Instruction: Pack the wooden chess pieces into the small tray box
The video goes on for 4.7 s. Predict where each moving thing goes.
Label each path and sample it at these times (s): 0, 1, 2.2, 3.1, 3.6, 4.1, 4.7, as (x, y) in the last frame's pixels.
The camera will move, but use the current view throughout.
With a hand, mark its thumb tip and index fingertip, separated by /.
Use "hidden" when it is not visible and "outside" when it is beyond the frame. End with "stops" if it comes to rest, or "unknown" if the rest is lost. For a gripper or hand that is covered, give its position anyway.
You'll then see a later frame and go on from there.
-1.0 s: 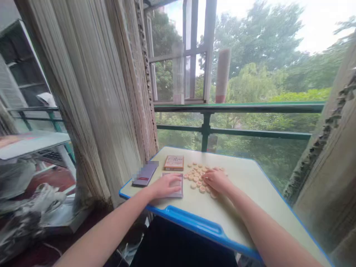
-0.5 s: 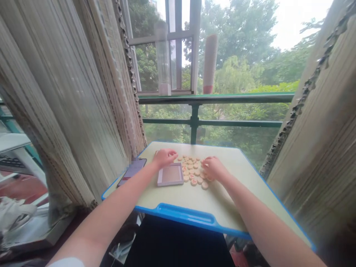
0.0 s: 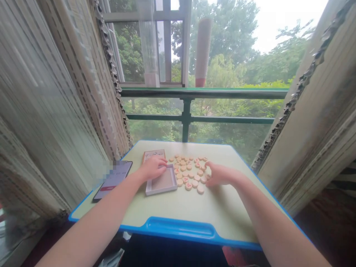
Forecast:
left hand: (166, 167)/(169, 168) (158, 163)/(156, 165) (154, 171)/(156, 171) (154, 159)/(153, 164) unknown
right hand: (208, 185)/(206, 167) (201, 159)/(201, 162) (187, 178)/(189, 176) (182, 185)/(183, 186) (184, 181)/(181, 179) (187, 180)/(182, 183) (181, 179)/(180, 182)

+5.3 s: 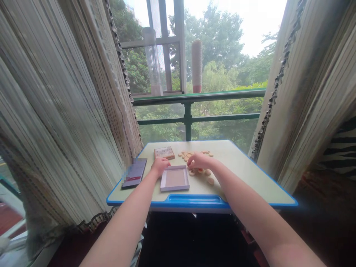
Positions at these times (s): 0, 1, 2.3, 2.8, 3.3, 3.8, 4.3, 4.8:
right hand: (190, 167)/(188, 166) (191, 159)/(190, 161) (195, 161)/(194, 160) (192, 160)/(191, 161) (199, 157)/(198, 159) (198, 158)/(198, 161) (199, 155)/(200, 159) (199, 163)/(201, 163)

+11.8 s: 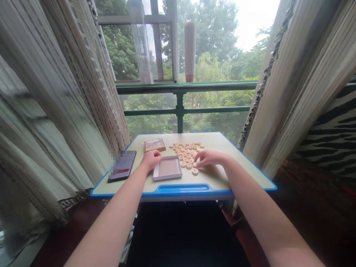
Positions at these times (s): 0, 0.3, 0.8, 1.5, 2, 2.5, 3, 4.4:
right hand: (196, 167)/(195, 163) (198, 165)/(197, 160) (203, 152)/(199, 151) (199, 152)/(195, 148) (204, 147)/(198, 144) (202, 148)/(199, 147) (197, 151)/(191, 149) (192, 157)/(191, 156)

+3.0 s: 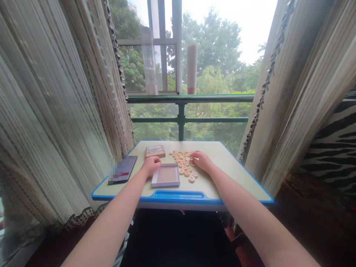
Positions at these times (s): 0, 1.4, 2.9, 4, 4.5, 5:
right hand: (195, 159)/(189, 157) (190, 164)/(188, 163) (173, 160)/(174, 160) (181, 156)/(177, 156) (182, 157)/(183, 158) (183, 159)/(179, 158)

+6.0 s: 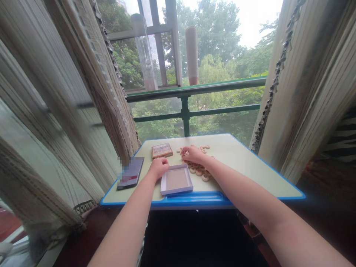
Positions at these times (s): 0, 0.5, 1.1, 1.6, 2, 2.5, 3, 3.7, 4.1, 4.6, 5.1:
right hand: (184, 157)/(181, 155) (190, 151)/(184, 152) (201, 148)/(201, 147) (198, 151)/(194, 150) (194, 151)/(190, 150) (189, 151)/(187, 147) (188, 152)/(185, 152) (191, 152)/(189, 152) (195, 149)/(192, 148) (194, 149)/(192, 144) (191, 150)/(188, 147)

